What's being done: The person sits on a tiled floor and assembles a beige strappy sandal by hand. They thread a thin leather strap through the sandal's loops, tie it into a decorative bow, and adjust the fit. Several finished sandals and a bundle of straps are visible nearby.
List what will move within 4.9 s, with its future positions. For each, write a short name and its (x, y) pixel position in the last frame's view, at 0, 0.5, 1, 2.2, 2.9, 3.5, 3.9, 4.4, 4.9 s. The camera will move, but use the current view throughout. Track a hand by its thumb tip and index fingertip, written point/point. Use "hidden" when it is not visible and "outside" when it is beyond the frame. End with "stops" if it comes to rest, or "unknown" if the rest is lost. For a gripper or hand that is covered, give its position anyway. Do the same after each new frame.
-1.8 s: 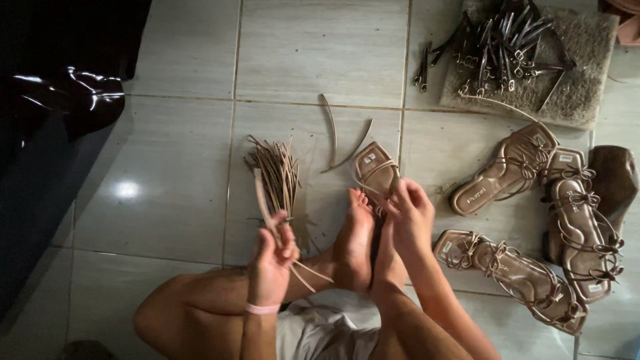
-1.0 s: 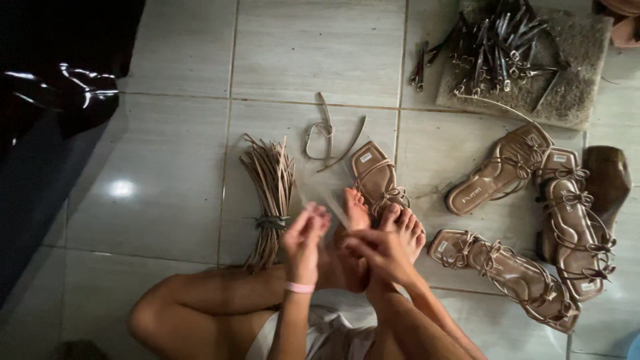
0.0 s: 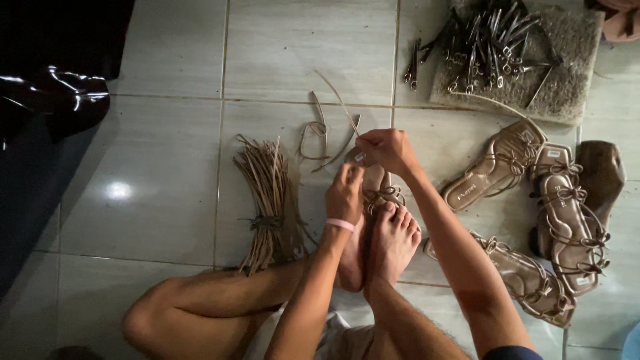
thin beige leather strap: (345, 112) (344, 110) (343, 138) (390, 183) (381, 177) (389, 198) (391, 200) (353, 187) (352, 186)
right hand: (361, 143)/(361, 140) (358, 145)/(359, 141) (358, 155)/(358, 149) (389, 182)/(384, 178) (387, 190)/(381, 173) (408, 227)/(404, 224) (416, 241)/(410, 230) (362, 215)/(354, 201) (358, 207)/(350, 193)

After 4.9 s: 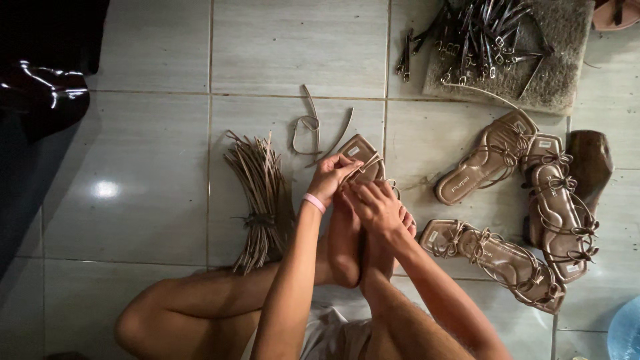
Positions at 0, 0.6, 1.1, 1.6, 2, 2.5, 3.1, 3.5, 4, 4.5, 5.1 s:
thin beige leather strap: (347, 178) (357, 169) (384, 176) (390, 167) (364, 167) (360, 168) (363, 170) (361, 173) (364, 174) (374, 175) (386, 169)
left hand: (358, 163)/(355, 166) (356, 167)/(356, 168) (348, 172)/(351, 165) (353, 165)/(353, 166) (353, 162)/(352, 167) (349, 159)/(350, 164) (369, 172)/(368, 159) (363, 170)/(359, 163) (360, 170)/(358, 165) (362, 176)/(353, 162) (360, 171)/(354, 163)
right hand: (353, 199)/(346, 185) (369, 172)/(370, 159) (417, 186)/(418, 183) (426, 183)/(440, 164) (374, 177)/(366, 159) (373, 181)/(366, 173) (376, 182)/(370, 175) (374, 185)/(365, 176) (381, 189)/(378, 184) (395, 179)/(401, 172) (404, 167)/(398, 162)

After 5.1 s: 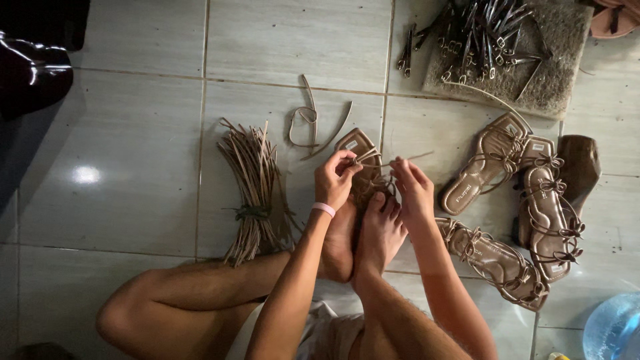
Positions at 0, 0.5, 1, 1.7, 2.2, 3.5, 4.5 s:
thin beige leather strap: (385, 164) (393, 161) (389, 164) (368, 165) (362, 167) (356, 162) (353, 166)
right hand: (403, 163)/(396, 158) (384, 157)/(377, 154) (411, 158)/(412, 146) (379, 172)/(370, 156) (375, 170)/(363, 161) (369, 152)/(358, 152) (361, 163)/(354, 160)

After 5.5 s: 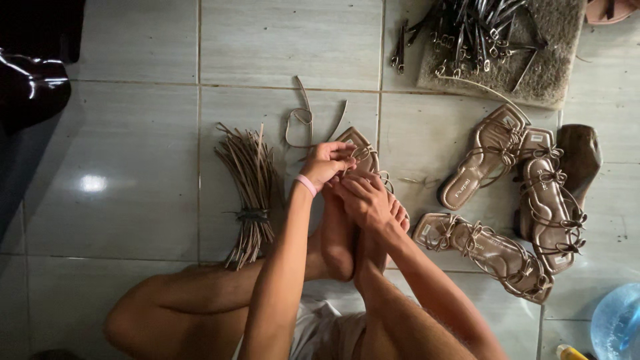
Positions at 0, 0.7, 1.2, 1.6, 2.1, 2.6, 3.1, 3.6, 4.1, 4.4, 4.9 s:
beige strappy sandal: (365, 168) (374, 155) (369, 146) (373, 149) (372, 151) (372, 152) (375, 156) (378, 155) (376, 152) (381, 155) (392, 156)
thin beige leather strap: (352, 167) (351, 143) (361, 176) (365, 182) (364, 184) (364, 186) (367, 186) (367, 185) (366, 184) (367, 187) (361, 188)
left hand: (353, 162)/(355, 149) (344, 156)/(343, 143) (357, 185)/(353, 172) (360, 188)/(356, 176) (365, 191)/(352, 176) (366, 191)/(357, 180) (369, 193)/(362, 186) (366, 191)/(354, 184) (366, 193)/(358, 184) (364, 195)/(357, 189) (363, 188)/(357, 185)
right hand: (343, 193)/(333, 181) (380, 169)/(394, 151) (375, 173)/(376, 164) (379, 193)/(379, 176) (385, 186)/(387, 177) (381, 193)/(375, 186) (379, 191)/(375, 184) (377, 189)/(384, 183) (379, 191)/(378, 184) (378, 195)/(376, 188) (410, 161)/(405, 157)

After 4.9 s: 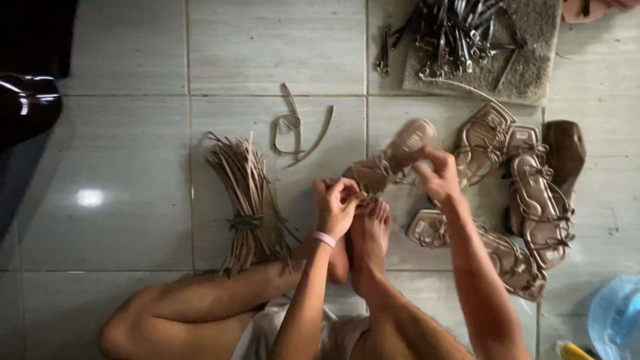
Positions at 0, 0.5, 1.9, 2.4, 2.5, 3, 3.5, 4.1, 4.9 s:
beige strappy sandal: (392, 163) (368, 183) (366, 188) stops
thin beige leather strap: (362, 195) (356, 162) (359, 175) (368, 171) (366, 170) (366, 169) (364, 166) (361, 174) (358, 172)
left hand: (364, 195)/(358, 191) (352, 168)/(355, 154) (364, 183)/(359, 165) (357, 186)/(365, 172) (357, 183)/(363, 169) (367, 181)/(362, 168) (360, 184)/(357, 167) (360, 170)/(357, 170) (361, 169)/(356, 172)
right hand: (410, 167)/(405, 164) (376, 196)/(375, 170) (373, 172)/(364, 166) (372, 169)/(368, 165) (373, 168)/(368, 165) (375, 167)/(367, 164) (372, 160)/(366, 152) (365, 184)/(365, 169) (362, 182)/(360, 170)

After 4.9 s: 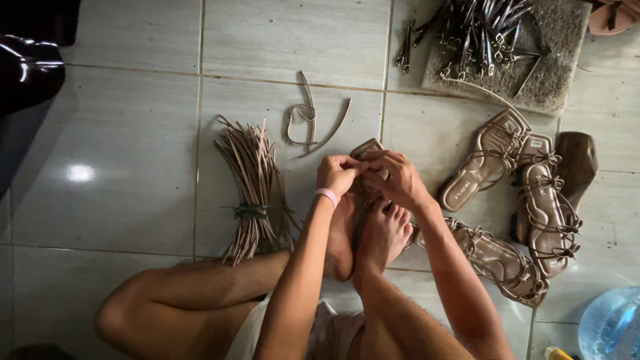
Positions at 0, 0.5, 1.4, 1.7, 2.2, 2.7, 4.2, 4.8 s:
thin beige leather strap: (364, 166) (362, 166) (366, 169) (361, 164) (361, 164) (373, 170) stops
left hand: (366, 164)/(361, 167) (362, 164)/(356, 168) (368, 168)/(360, 170) (362, 157)/(354, 166) (361, 155)/(351, 164) (368, 180)/(371, 163) (376, 177)/(373, 169) (369, 173)/(366, 163)
right hand: (368, 176)/(367, 164) (370, 181)/(367, 160) (369, 180)/(368, 164) (370, 174)/(369, 163) (371, 177)/(368, 160) (377, 179)/(383, 173) (378, 181)/(372, 178) (376, 183)/(373, 178)

